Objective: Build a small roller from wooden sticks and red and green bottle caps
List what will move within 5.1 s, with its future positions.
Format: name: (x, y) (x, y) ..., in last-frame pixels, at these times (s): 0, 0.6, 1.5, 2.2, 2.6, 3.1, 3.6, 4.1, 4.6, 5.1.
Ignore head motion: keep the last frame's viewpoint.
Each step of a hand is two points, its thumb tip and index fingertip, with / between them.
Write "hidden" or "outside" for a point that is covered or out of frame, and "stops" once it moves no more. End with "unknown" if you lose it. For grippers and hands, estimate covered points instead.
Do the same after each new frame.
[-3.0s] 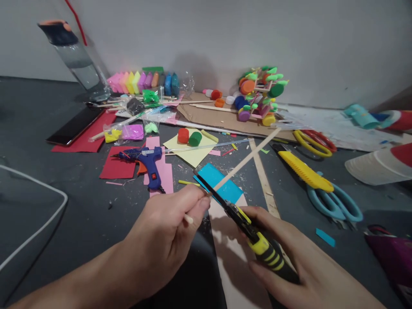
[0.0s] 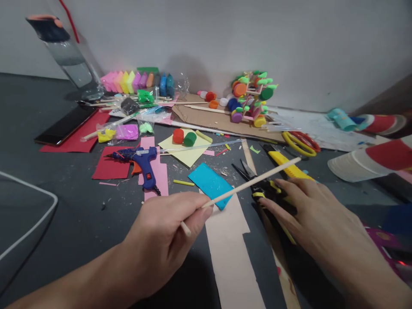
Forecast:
black and yellow snips: (263, 189) (270, 191) (270, 191) (265, 194) (291, 189) (252, 234) (252, 234) (266, 228) (253, 234) (252, 233)
short wooden sticks: (186, 229) (206, 241) (205, 218) (193, 220) (191, 222) (183, 234) (183, 232) (189, 224) (182, 228) (182, 226)
thin wooden stick: (252, 182) (234, 204) (240, 210) (250, 214) stops
left hand: (204, 207)/(212, 214) (204, 224)/(200, 239) (219, 214)/(226, 228) (207, 211)/(218, 219) (205, 211)/(218, 220) (204, 213)/(220, 227) (203, 212)/(223, 227) (207, 212)/(223, 219) (206, 211)/(221, 228) (209, 212)/(218, 232)
right hand: (265, 200)/(270, 191) (229, 222)/(227, 235) (240, 209)/(226, 210) (264, 205)/(276, 199) (278, 205)/(282, 173) (249, 246)/(243, 205) (250, 249)/(245, 208) (251, 237)/(246, 203) (245, 245)/(239, 208) (245, 237)/(238, 217)

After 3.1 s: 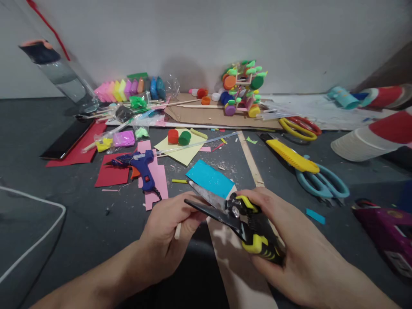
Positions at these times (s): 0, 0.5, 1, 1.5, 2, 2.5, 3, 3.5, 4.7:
black and yellow snips: (248, 223) (247, 224) (260, 217) (248, 223) (247, 222) (249, 221) (251, 224) (258, 214) (256, 217)
short wooden sticks: (178, 229) (178, 228) (185, 219) (177, 224) (178, 223) (176, 217) (177, 212) stops
left hand: (198, 208)/(214, 219) (198, 207)/(216, 219) (201, 207)/(218, 212) (200, 206)/(215, 221) (203, 206)/(214, 225) (198, 201)/(211, 213) (202, 204)/(214, 220) (204, 202)/(214, 220) (203, 201)/(202, 205)
right hand: (249, 236)/(238, 196) (249, 239)/(240, 199) (249, 227)/(241, 194) (244, 236)/(236, 200) (243, 227)/(235, 209) (241, 229)/(236, 202) (240, 232)/(235, 205) (250, 221)/(242, 204) (241, 223)/(239, 207)

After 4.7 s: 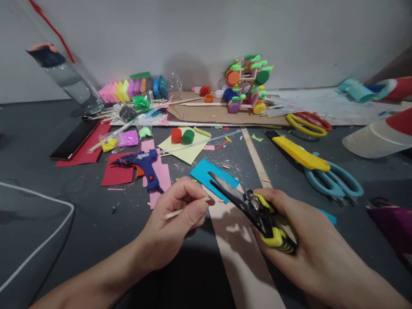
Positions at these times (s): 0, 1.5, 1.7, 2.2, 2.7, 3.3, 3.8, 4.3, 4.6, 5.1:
black and yellow snips: (263, 217) (258, 221) (267, 202) (272, 177) (282, 184) stops
short wooden sticks: (182, 209) (180, 212) (182, 211) (192, 214) (204, 227) (205, 224) (209, 226) (212, 223) stops
left hand: (207, 201)/(206, 205) (209, 201)/(208, 207) (206, 196)/(211, 206) (202, 184)/(205, 209) (202, 184)/(236, 209) (220, 211)/(243, 211) (226, 214)/(242, 230) (229, 214)/(222, 240) (227, 214)/(222, 238) (227, 214)/(217, 233)
right hand: (247, 223)/(245, 206) (252, 228)/(249, 216) (262, 208)/(256, 197) (267, 183)/(277, 171) (203, 253)/(192, 212) (207, 244)/(195, 209) (210, 235)/(198, 209) (213, 239)/(204, 202) (211, 239)/(201, 203) (213, 234)/(202, 205)

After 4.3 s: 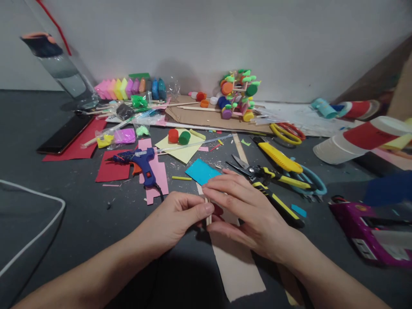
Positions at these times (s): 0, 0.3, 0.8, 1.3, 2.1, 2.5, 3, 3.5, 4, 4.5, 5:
black and yellow snips: (267, 182) (267, 182) (267, 182) (267, 182) (267, 182) (267, 182) (267, 182) (267, 182) (267, 182) (263, 186) (250, 205)
short wooden sticks: (208, 213) (208, 215) (209, 214) (208, 214) (207, 216) (208, 213) (202, 200) (197, 191) (193, 199) (187, 210) (189, 206)
thin wooden stick: hidden hidden hidden hidden hidden hidden (230, 198) (223, 193) (208, 213) (204, 205) (204, 196)
left hand: (224, 203)/(216, 228) (222, 204)/(216, 226) (221, 204)/(212, 222) (219, 205)/(217, 222) (214, 209)/(206, 222) (218, 205)/(211, 224) (209, 193)/(210, 212) (212, 189)/(211, 193) (202, 192)/(204, 212) (200, 205)/(217, 210) (197, 197)/(215, 196)
right hand: (209, 227)/(202, 195) (207, 227)/(198, 196) (208, 223)/(200, 197) (207, 227)/(200, 199) (204, 228)/(200, 202) (207, 221)/(201, 200) (236, 195)/(237, 205) (221, 198)/(226, 206) (253, 188)/(257, 175) (261, 194)/(261, 177) (238, 215)/(226, 186)

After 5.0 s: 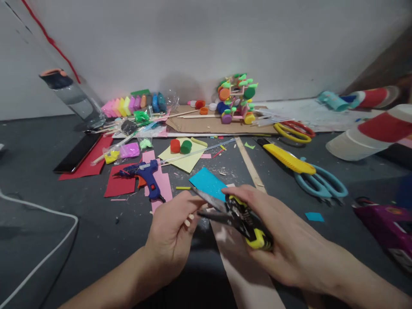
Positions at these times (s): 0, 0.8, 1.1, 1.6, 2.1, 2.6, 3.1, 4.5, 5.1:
black and yellow snips: (245, 221) (245, 214) (245, 220) (250, 218) (251, 223) (253, 221) (251, 223) (254, 224) (254, 226)
thin wooden stick: (201, 210) (207, 210) (203, 213) (206, 210) (207, 210) (207, 210) (208, 211) (213, 214) (212, 215)
left hand: (197, 209)/(215, 208) (201, 210)/(219, 213) (200, 206)/(205, 228) (201, 209)/(217, 215) (208, 210)/(218, 228) (208, 208)/(218, 224) (206, 207)/(216, 220) (209, 211)/(221, 227) (212, 210)/(221, 230)
right hand: (243, 227)/(226, 196) (239, 220)/(231, 202) (236, 233)/(229, 204) (239, 222)/(234, 207) (243, 232)/(236, 212) (242, 228)/(236, 205) (245, 227)/(239, 215) (251, 232)/(238, 216) (245, 233)/(236, 213)

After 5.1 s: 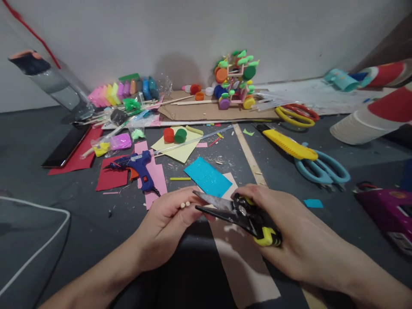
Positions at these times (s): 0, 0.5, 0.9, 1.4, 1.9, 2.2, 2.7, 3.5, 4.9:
left hand: (205, 202)/(215, 221) (203, 201)/(213, 223) (206, 204)/(215, 228) (202, 203)/(211, 225) (201, 199)/(207, 224) (207, 202)/(208, 225) (205, 204)/(209, 225) (207, 204)/(216, 228) (204, 201)/(204, 209)
right hand: (242, 224)/(232, 203) (245, 219)/(233, 200) (246, 223)/(236, 211) (241, 224)/(234, 206) (250, 220)/(239, 201) (243, 225)/(236, 206) (240, 227)/(236, 210) (243, 227)/(238, 214) (242, 224)/(235, 204)

